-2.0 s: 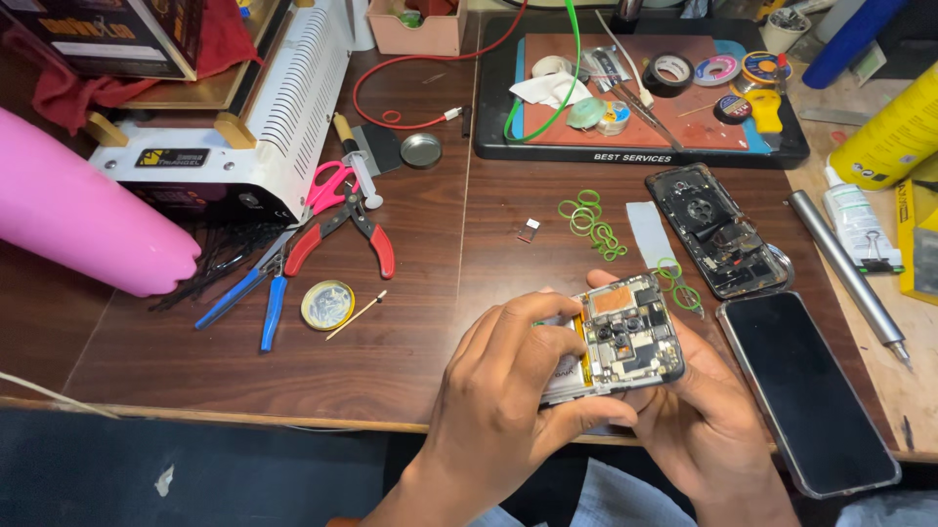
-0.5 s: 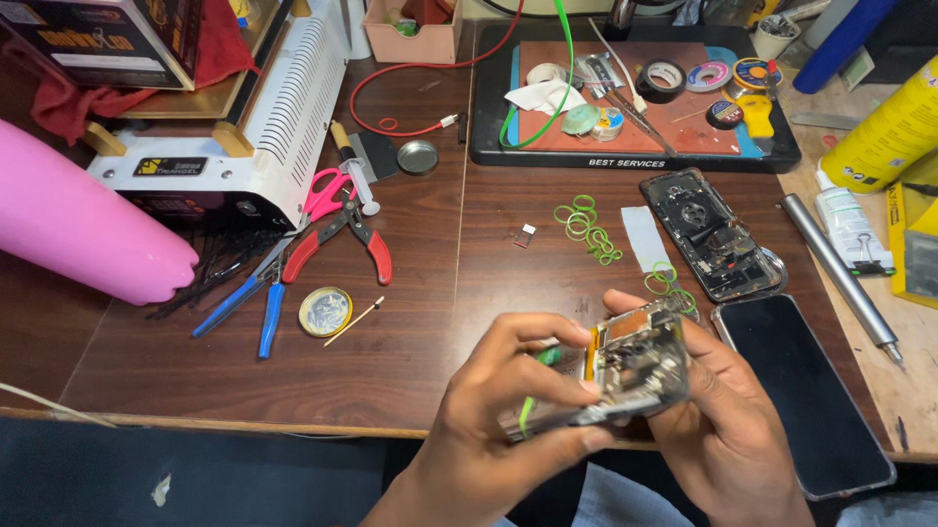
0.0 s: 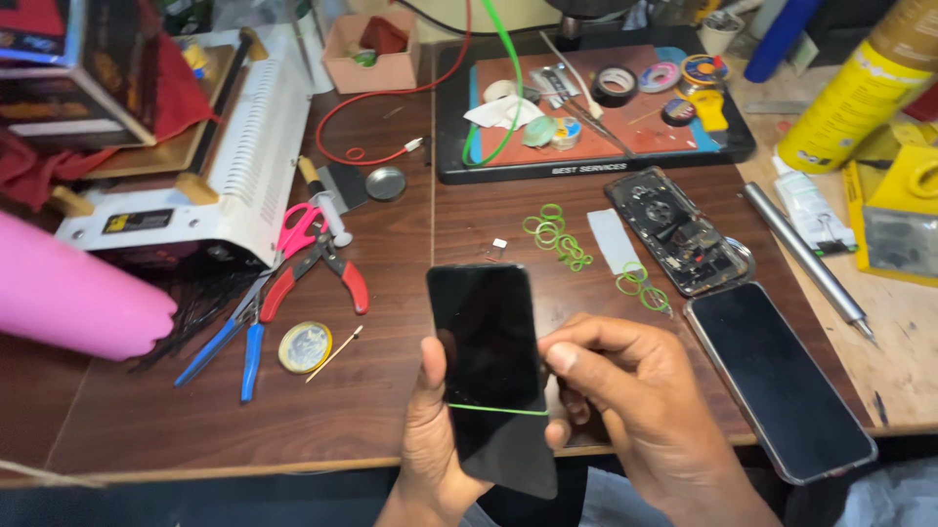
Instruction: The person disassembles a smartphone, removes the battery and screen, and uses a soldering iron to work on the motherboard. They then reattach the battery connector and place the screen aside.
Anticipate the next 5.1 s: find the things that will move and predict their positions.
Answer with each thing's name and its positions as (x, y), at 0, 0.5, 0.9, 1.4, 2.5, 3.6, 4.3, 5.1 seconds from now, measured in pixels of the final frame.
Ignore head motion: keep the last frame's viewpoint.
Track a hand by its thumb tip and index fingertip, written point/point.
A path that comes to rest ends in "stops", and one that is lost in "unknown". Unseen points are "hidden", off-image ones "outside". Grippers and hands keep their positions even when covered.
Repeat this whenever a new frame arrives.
smartphone frame with motherboard and orange flex cable: (491, 378) (510, 375) (516, 372) (527, 350) (514, 353) (511, 351) stops
phone screen panel with silver back: (491, 378) (510, 375) (516, 372) (527, 350) (514, 353) (511, 351) stops
green rubber band: (497, 410) (518, 410) (524, 405) (530, 380) (515, 383) (511, 381) stops
left hand: (424, 344)/(526, 339) (439, 340)/(541, 340) (449, 337)/(545, 334) (461, 321)/(541, 315) (442, 328)/(519, 320) (439, 326)/(514, 320) (446, 325)/(513, 318) (452, 330)/(478, 315)
right hand: (557, 355)/(545, 363) (565, 360)/(556, 370) (575, 355)/(566, 368) (584, 323)/(571, 328) (570, 325)/(550, 334) (567, 320)/(545, 331) (570, 320)/(550, 330) (544, 375)/(544, 319)

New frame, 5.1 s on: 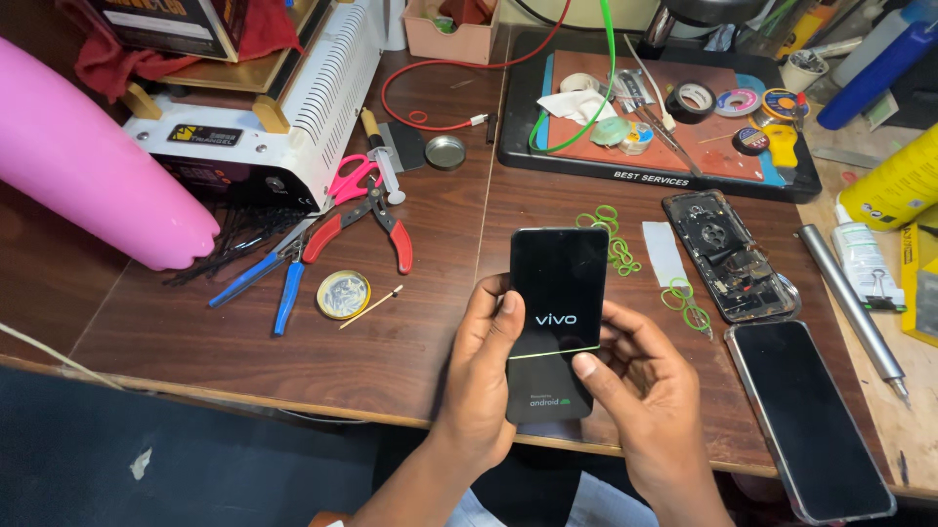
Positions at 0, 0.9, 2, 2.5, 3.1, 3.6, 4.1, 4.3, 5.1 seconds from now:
smartphone frame with motherboard and orange flex cable: (555, 325) (540, 344) (558, 357) (542, 347) (528, 338) (473, 288) (482, 303) (485, 306) (520, 313)
silver phone battery with yellow edges and green tab: hidden (542, 366) (552, 380) (544, 368) (534, 354) (488, 304) (492, 319) (495, 323) (527, 323)
green rubber band: (553, 353) (541, 372) (550, 387) (538, 377) (546, 377) (523, 453) (575, 415) (595, 401) (667, 349)
small green circuit board: hidden (545, 436) (547, 448) (546, 438) (558, 422) (533, 363) (534, 385) (534, 390) (541, 390)
left hand: (510, 296)/(534, 288) (487, 308)/(578, 307) (508, 307)/(603, 334) (494, 304)/(585, 318) (461, 294)/(553, 281) (399, 268)/(485, 222) (401, 267)/(502, 232) (405, 273)/(508, 238) (457, 298)/(540, 269)
right hand: (582, 360)/(589, 307) (580, 357)/(587, 335) (603, 334)/(629, 316) (557, 396)/(563, 370) (604, 394)/(597, 371) (526, 455)/(539, 446) (596, 326)/(599, 313) (597, 323)/(589, 303) (511, 366)/(525, 365)

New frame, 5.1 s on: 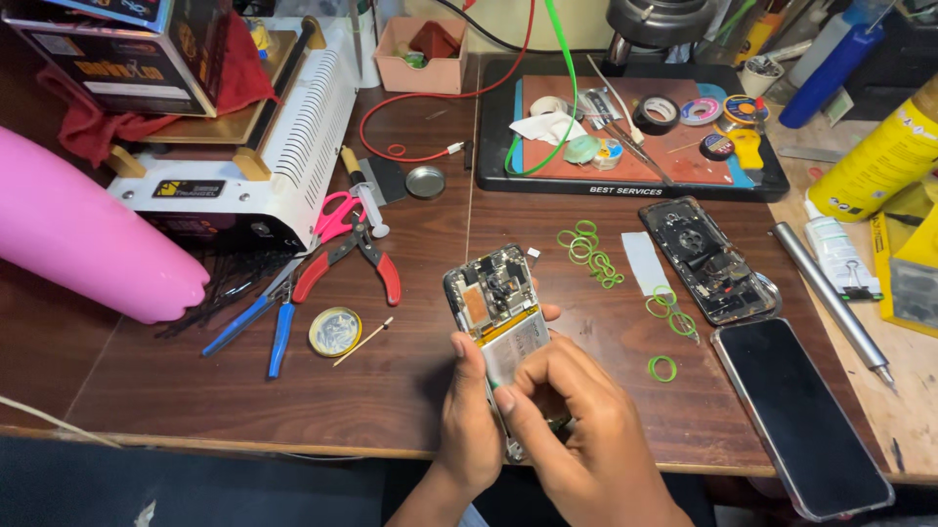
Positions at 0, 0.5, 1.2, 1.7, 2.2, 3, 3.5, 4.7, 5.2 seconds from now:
smartphone frame with motherboard and orange flex cable: (510, 346) (500, 344) (494, 350) (449, 344) (450, 350) (447, 351) (451, 351) (458, 355) (462, 353)
silver phone battery with yellow edges and green tab: (517, 356) (582, 339) (578, 324) (588, 330) stops
small green circuit board: (537, 420) (541, 419) (538, 434) (511, 407) (515, 408) (510, 409) (511, 410) (521, 416) (526, 422)
left hand: (447, 339)/(526, 300) (440, 324)/(515, 290) (413, 319)/(514, 286) (374, 337)/(452, 280) (381, 356)/(442, 291) (388, 362)/(442, 297) (391, 364)/(445, 298) (400, 371)/(461, 303) (395, 365)/(466, 293)
right hand: (505, 399)/(518, 397) (616, 346)/(620, 346) (574, 305)/(585, 301) (543, 410)/(540, 377) (538, 402)/(540, 375) (527, 396)/(533, 377) (528, 395)/(534, 379) (540, 396)/(548, 380) (561, 397)/(560, 374)

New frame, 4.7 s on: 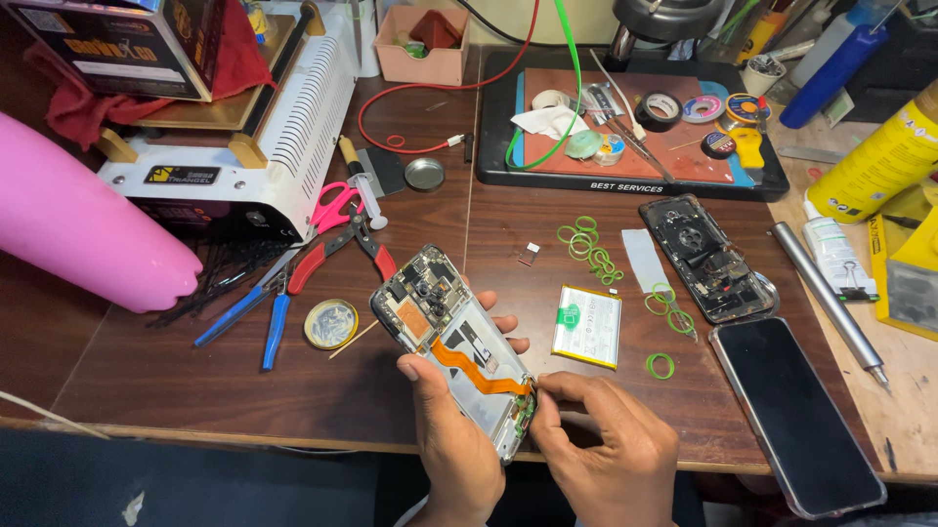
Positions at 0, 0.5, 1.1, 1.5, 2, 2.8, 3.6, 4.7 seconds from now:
smartphone frame with motherboard and orange flex cable: (459, 351) (464, 350) (471, 353) (478, 357) (473, 367) (473, 362) (488, 360) (538, 368)
small green circuit board: (522, 414) (526, 417) (527, 428) (527, 426) (534, 429) (625, 377) hidden hidden
left hand: (400, 368)/(462, 299) (396, 362)/(468, 288) (377, 336)/(481, 279) (384, 331)/(478, 280) (388, 341)/(488, 292) (385, 334)/(487, 287) (404, 339)/(505, 289) (514, 371)/(540, 315)
right hand: (541, 394)/(549, 379) (562, 395)/(561, 372) (579, 407)/(573, 387) (580, 434)/(580, 417) (547, 469)/(542, 418) (645, 384)/(639, 380) (601, 397)/(590, 352) (543, 485)/(568, 353)

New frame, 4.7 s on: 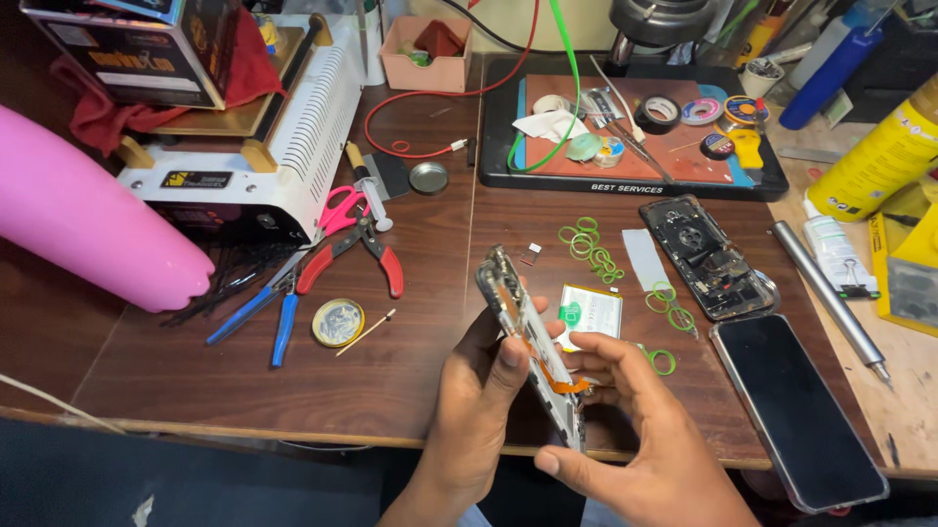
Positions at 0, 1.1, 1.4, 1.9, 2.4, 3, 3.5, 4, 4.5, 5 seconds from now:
smartphone frame with motherboard and orange flex cable: (533, 348) (579, 322) (623, 307) (664, 290) (598, 266) (572, 375) (569, 362) (555, 342) (574, 326) (555, 272)
phone screen panel with silver back: (520, 351) (521, 337) (508, 332) (419, 292) (441, 297) (454, 303) (448, 292) stops
silver phone battery with yellow edges and green tab: (589, 318) (589, 318) (589, 318) (589, 318) (631, 273) (625, 268) stops
left hand: (508, 345)/(536, 299) (529, 343)/(522, 276) (499, 318)/(512, 277) (422, 269)/(422, 252) (445, 283)/(415, 246) (454, 298)/(435, 266) (532, 400)/(522, 336) (524, 383)/(513, 314) (535, 360)/(536, 285) (508, 335)/(478, 225)
right hand: (539, 461)/(563, 336) (575, 421)/(587, 337) (616, 412)/(640, 325) (666, 382)/(671, 319) (600, 347)/(598, 296) (617, 441)/(603, 368) (605, 416)/(602, 338) (593, 351)/(598, 294) (619, 380)/(641, 277) (631, 327)/(686, 239)

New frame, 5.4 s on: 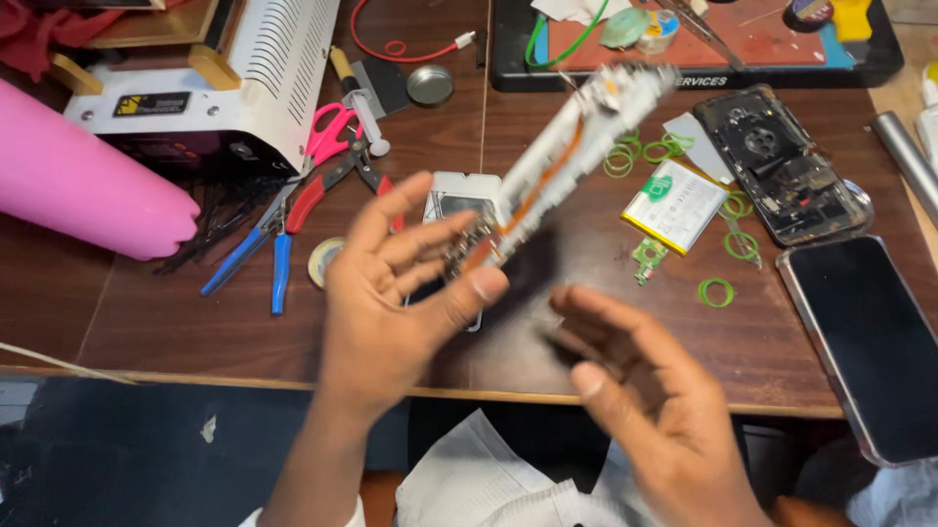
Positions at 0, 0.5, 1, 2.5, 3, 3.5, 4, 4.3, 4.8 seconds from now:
smartphone frame with motherboard and orange flex cable: (557, 164) (218, 146) (182, 200) (599, 311) (591, 291) (590, 287) (589, 298) (587, 304) (597, 304)
left hand: (494, 284)/(432, 181) (212, 272)/(138, 208) (171, 320)/(83, 244) (563, 375)/(539, 269) (545, 341)/(524, 274) (540, 343)/(522, 288) (534, 374)/(528, 328) (533, 377)/(527, 334) (538, 379)/(526, 336)
right hand: (585, 379)/(579, 301) (550, 383)/(562, 325) (512, 434)/(545, 316) (606, 367)/(609, 289) (563, 350)/(574, 280) (567, 357)/(572, 317) (570, 369)/(578, 321) (569, 378)/(565, 335) (802, 283)/(810, 270)

